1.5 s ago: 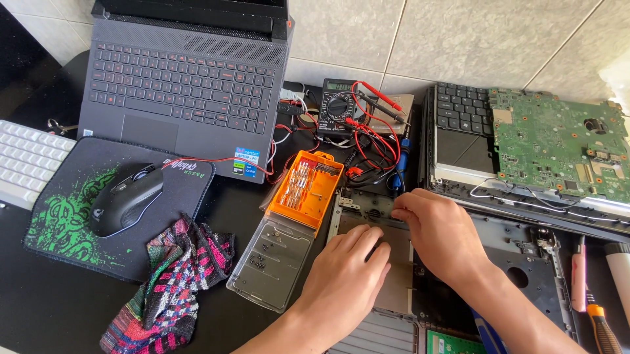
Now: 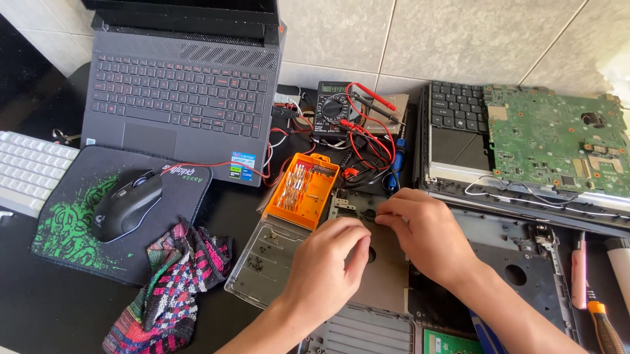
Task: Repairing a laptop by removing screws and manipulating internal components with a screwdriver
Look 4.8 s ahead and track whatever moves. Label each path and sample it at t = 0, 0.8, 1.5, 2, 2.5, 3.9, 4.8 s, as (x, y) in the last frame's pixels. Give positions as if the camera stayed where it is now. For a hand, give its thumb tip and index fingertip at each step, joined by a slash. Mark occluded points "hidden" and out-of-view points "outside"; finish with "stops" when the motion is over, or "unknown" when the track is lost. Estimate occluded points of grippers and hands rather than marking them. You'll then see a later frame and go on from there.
left hand: (364, 238)/(369, 240) (388, 257)/(397, 262) (387, 247)/(394, 259) (391, 256)/(398, 264) (324, 205)/(330, 197) (288, 250)/(302, 239) (290, 245)/(307, 233)
right hand: (383, 216)/(380, 219) (405, 248)/(385, 250) (395, 248)/(391, 243) (398, 255)/(393, 252) (415, 221)/(410, 217) stops

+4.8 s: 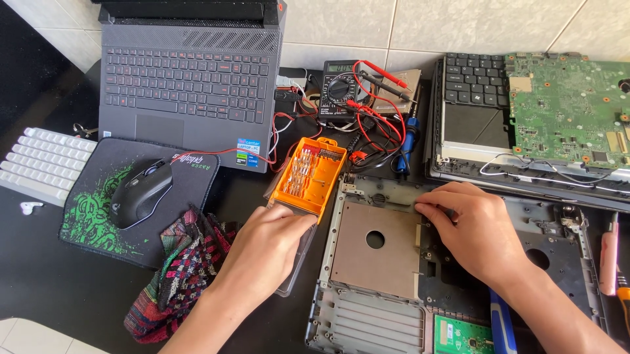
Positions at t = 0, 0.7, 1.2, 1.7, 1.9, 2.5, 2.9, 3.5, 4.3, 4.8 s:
blue-handled screwdriver: (499, 315) (499, 315) (499, 315) (499, 315) (499, 315) (504, 314) (601, 312) outside outside outside
left hand: (297, 232)/(313, 219) (294, 234)/(304, 237) (312, 239)/(324, 237) (338, 259)/(352, 260) (346, 262)/(358, 266) (349, 271)/(368, 277) (403, 326)/(420, 314) outside/(575, 325) (589, 335)/(599, 313) (578, 332)/(595, 315)
right hand: (422, 206)/(418, 205) (423, 207)/(419, 204) (434, 203)/(424, 197) (426, 208)/(416, 201) (405, 227)/(395, 225) (453, 323)/(484, 267) (566, 320)/(588, 288) outside outside outside

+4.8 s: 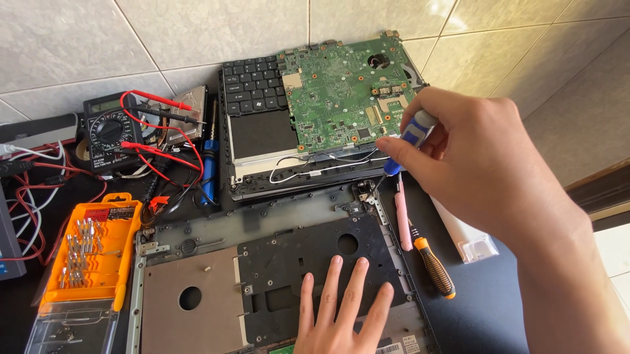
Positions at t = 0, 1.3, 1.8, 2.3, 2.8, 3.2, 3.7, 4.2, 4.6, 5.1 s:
blue-handled screwdriver: (406, 148) (388, 161) (392, 165) (399, 159) (393, 163) (391, 164) stops
left hand: (384, 307)/(388, 286) (383, 307)/(369, 253) stops
right hand: (385, 144)/(411, 146) (369, 154)/(386, 148) (373, 150)/(391, 146) (391, 143)/(381, 116) (386, 156)/(368, 118) (385, 151)/(367, 123) (398, 155)/(372, 115) (392, 158)/(365, 109) (399, 159)/(374, 103) (373, 168)/(372, 114)

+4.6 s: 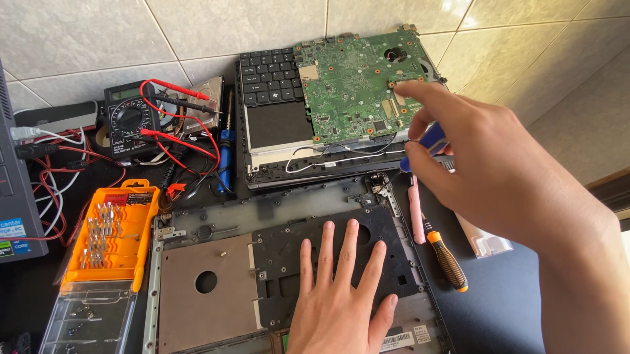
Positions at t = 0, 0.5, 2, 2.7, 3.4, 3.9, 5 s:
right hand: (419, 146)/(396, 91) (394, 155)/(394, 102) (409, 152)/(399, 97) (398, 144)/(399, 114) (393, 164)/(393, 115) (396, 152)/(397, 111) (415, 165)/(377, 115)

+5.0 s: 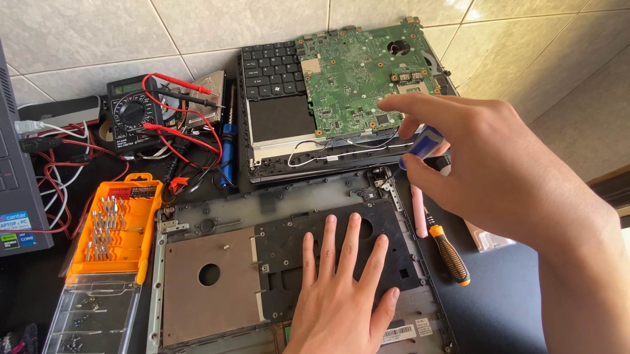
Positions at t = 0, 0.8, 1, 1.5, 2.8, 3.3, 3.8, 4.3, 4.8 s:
blue-handled screwdriver: (418, 149) (425, 145) (423, 147) (423, 140) (432, 142) (433, 164) (451, 143) (448, 149) (433, 131)
tiny metal screw: hidden hidden hidden hidden (388, 176) (343, 233) hidden hidden hidden
left hand: (397, 290)/(385, 239) (397, 291)/(385, 238) (396, 291)/(385, 238) (396, 291)/(385, 238) (396, 289)/(382, 239) (353, 235)/(362, 230) (321, 192)/(320, 210) (321, 190)/(318, 201) (361, 216)/(358, 195)
right hand: (418, 157)/(380, 107) (403, 150)/(404, 108) (425, 159)/(400, 113) (404, 145)/(400, 91) (418, 142)/(399, 105) (414, 164)/(390, 118) (433, 139)/(415, 91) (429, 150)/(409, 95) (420, 134)/(433, 115)

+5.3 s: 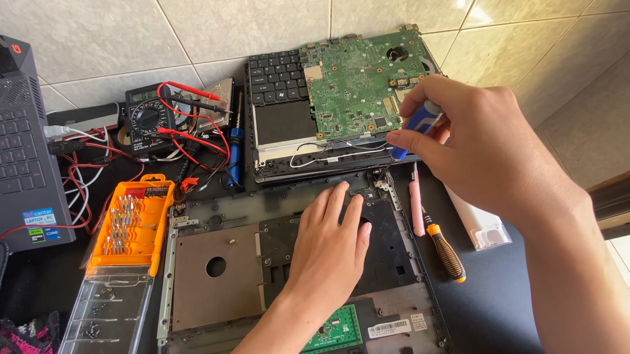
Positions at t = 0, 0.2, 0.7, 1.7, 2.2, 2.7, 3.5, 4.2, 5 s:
right hand: (394, 141)/(410, 124) (394, 141)/(411, 125) (381, 136)/(425, 138) (390, 143)/(388, 105) (392, 131)/(382, 96) (394, 129)/(375, 84) (388, 130)/(383, 94) (383, 141)/(379, 98) (409, 138)/(386, 86)

